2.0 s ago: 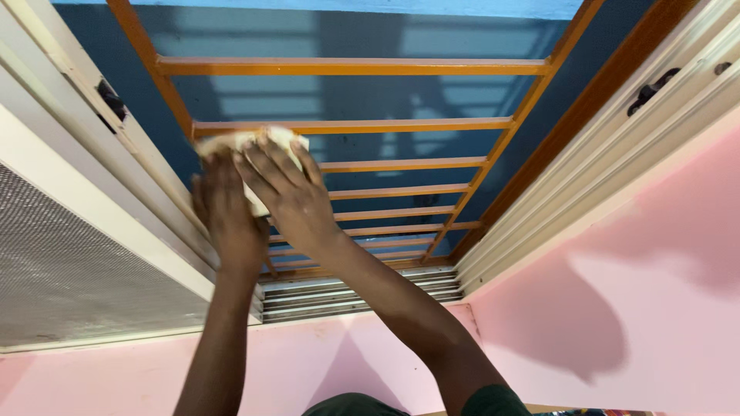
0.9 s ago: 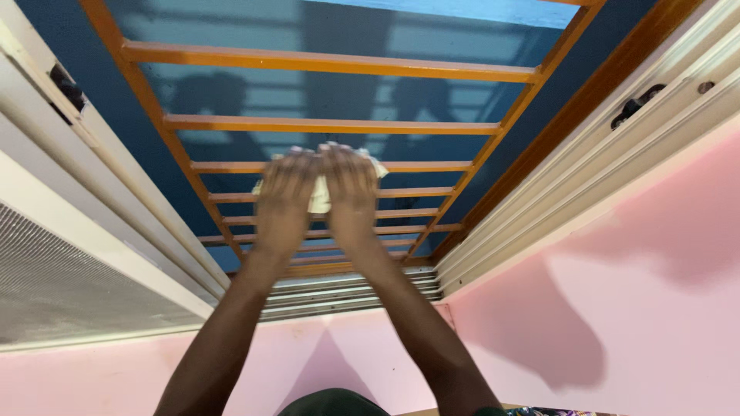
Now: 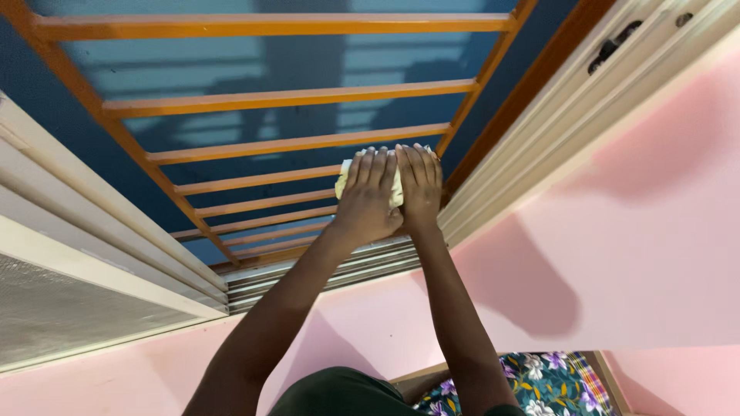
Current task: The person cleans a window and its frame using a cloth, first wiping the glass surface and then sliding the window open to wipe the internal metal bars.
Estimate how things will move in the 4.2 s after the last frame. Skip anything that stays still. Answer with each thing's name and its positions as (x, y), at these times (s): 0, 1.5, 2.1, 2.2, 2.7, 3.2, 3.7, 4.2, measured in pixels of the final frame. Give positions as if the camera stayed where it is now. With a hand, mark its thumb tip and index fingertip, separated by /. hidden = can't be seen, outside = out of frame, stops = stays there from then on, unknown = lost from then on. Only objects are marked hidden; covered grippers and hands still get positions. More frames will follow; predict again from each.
pale yellow cleaning cloth: (384, 177) (382, 170) (252, 212) (284, 209) (371, 187) (256, 211) (372, 203) (281, 221)
left hand: (390, 211)/(388, 156) (389, 193)/(400, 167) (240, 233)/(242, 201) (271, 228)/(275, 197) (359, 200)/(366, 174) (246, 237)/(248, 206) (364, 213)/(366, 189) (272, 232)/(275, 209)
right hand: (398, 174)/(398, 148) (411, 197)/(407, 164) (280, 220)/(253, 194) (312, 214)/(282, 192) (379, 193)/(373, 171) (280, 222)/(261, 203) (393, 214)/(376, 188) (287, 230)/(286, 204)

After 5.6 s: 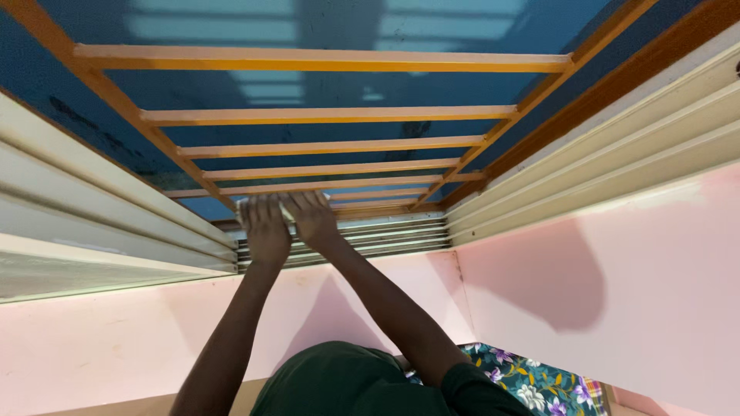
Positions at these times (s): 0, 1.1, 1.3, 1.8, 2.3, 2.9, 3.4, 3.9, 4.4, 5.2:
pale yellow cleaning cloth: (283, 210) (280, 217) (336, 209) (350, 210) (265, 209) (389, 194) (279, 214) (394, 192) (320, 196) (404, 188)
left hand: (281, 216)/(279, 196) (268, 231)/(277, 210) (325, 219)/(331, 202) (337, 216)/(345, 199) (255, 235)/(257, 209) (378, 204)/(382, 183) (270, 227)/(272, 202) (383, 216)/(383, 180) (307, 209)/(311, 185) (397, 199)/(405, 180)
right hand: (302, 215)/(288, 193) (297, 223)/(281, 210) (353, 217)/(341, 204) (363, 219)/(360, 194) (278, 218)/(265, 209) (403, 208)/(397, 183) (299, 221)/(279, 205) (408, 206)/(392, 180) (328, 212)/(325, 181) (411, 200)/(405, 176)

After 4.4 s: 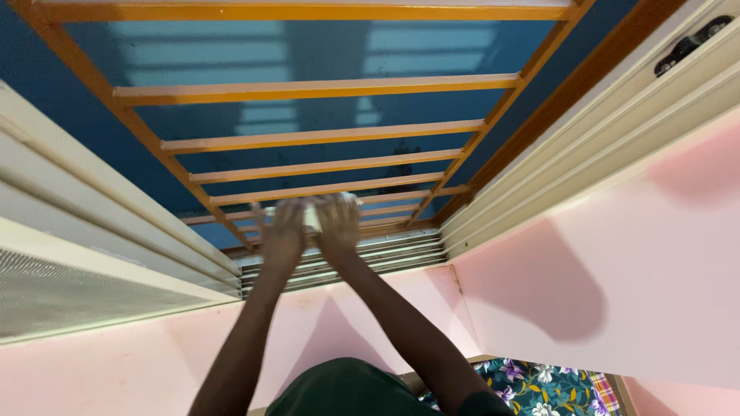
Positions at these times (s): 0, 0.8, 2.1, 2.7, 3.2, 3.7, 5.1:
pale yellow cleaning cloth: (311, 213) (393, 201) (384, 193) (305, 205) (275, 190) (420, 170) (431, 170)
left hand: (299, 226)/(301, 203) (386, 212)/(393, 193) (380, 205)/(386, 179) (311, 236)/(301, 192) (267, 212)/(260, 184) (422, 200)/(417, 152) (425, 180)/(441, 151)
right hand: (320, 228)/(315, 198) (400, 212)/(393, 189) (406, 204)/(398, 177) (303, 228)/(311, 185) (293, 212)/(270, 185) (425, 176)/(428, 148) (449, 182)/(455, 149)

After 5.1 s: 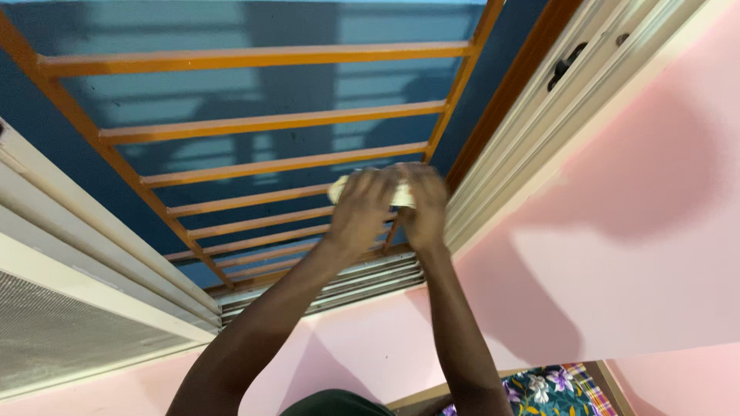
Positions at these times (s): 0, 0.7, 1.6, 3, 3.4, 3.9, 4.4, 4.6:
pale yellow cleaning cloth: (384, 188) (206, 191) (403, 139) (365, 132) (157, 150) (189, 219) (181, 174) (238, 176)
left hand: (381, 198)/(392, 169) (204, 216)/(199, 178) (404, 159)/(422, 127) (358, 149)/(364, 110) (154, 177)/(125, 141) (206, 248)/(173, 225) (193, 203)/(144, 177) (247, 200)/(228, 162)
right hand: (401, 198)/(401, 167) (227, 198)/(211, 163) (428, 143)/(432, 107) (373, 133)/(374, 97) (194, 175)/(143, 131) (197, 245)/(167, 227) (199, 209)/(163, 180) (271, 198)/(242, 169)

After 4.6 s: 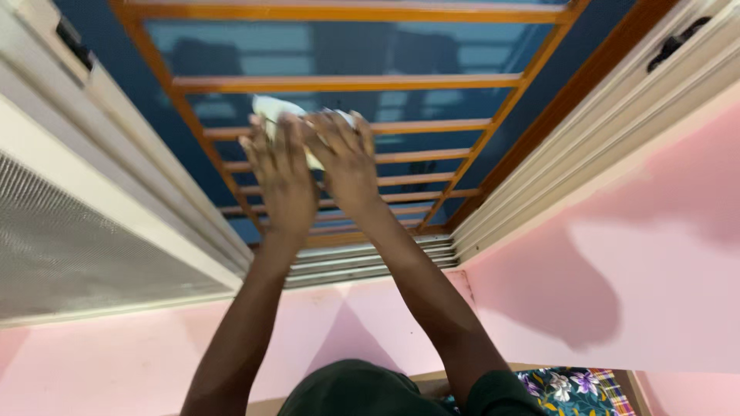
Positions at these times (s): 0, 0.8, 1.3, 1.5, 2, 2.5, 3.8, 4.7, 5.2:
pale yellow cleaning cloth: (299, 131) (490, 114) (441, 188) (477, 162) (429, 190) (341, 190) (407, 174) (390, 180) (455, 156)
left hand: (302, 156)/(293, 115) (489, 147)/(515, 124) (442, 209)/(458, 193) (465, 190)/(485, 171) (428, 212)/(439, 195) (318, 213)/(333, 190) (390, 190)/(401, 164) (370, 199)/(377, 169) (438, 182)/(455, 155)
right hand: (326, 156)/(305, 124) (493, 127)/(528, 102) (458, 203)/(463, 176) (485, 171)/(504, 148) (445, 207)/(451, 182) (351, 207)/(348, 175) (415, 194)/(420, 161) (409, 196)/(391, 167) (461, 177)/(465, 146)

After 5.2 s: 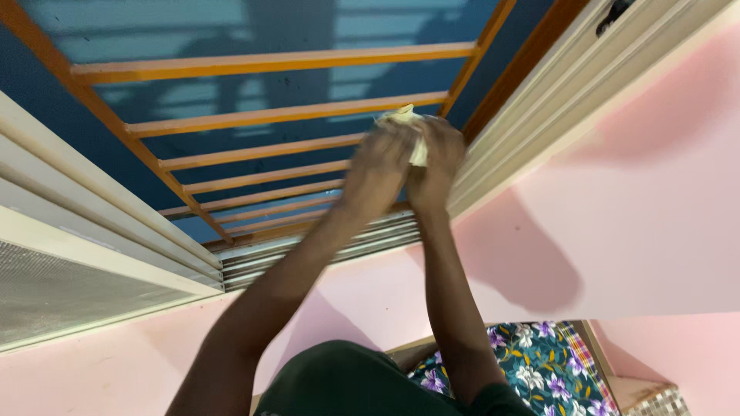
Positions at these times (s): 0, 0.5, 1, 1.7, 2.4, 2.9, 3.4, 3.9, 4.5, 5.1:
pale yellow cleaning cloth: (405, 136) (205, 160) (348, 147) (308, 117) (319, 121) (367, 140) (206, 174) (362, 159) (265, 183) (358, 181)
left hand: (390, 166)/(404, 136) (199, 198)/(193, 157) (332, 173)/(336, 133) (285, 148)/(299, 107) (305, 154)/(310, 110) (351, 173)/(364, 140) (206, 214)/(204, 179) (354, 180)/(356, 150) (250, 214)/(257, 180) (348, 196)/(353, 167)
right hand: (414, 158)/(414, 126) (220, 187)/(202, 142) (362, 166)/(351, 129) (313, 142)/(310, 94) (343, 145)/(322, 101) (376, 166)/(379, 139) (231, 201)/(204, 173) (379, 176)/(366, 148) (285, 207)/(267, 184) (378, 195)/(364, 167)

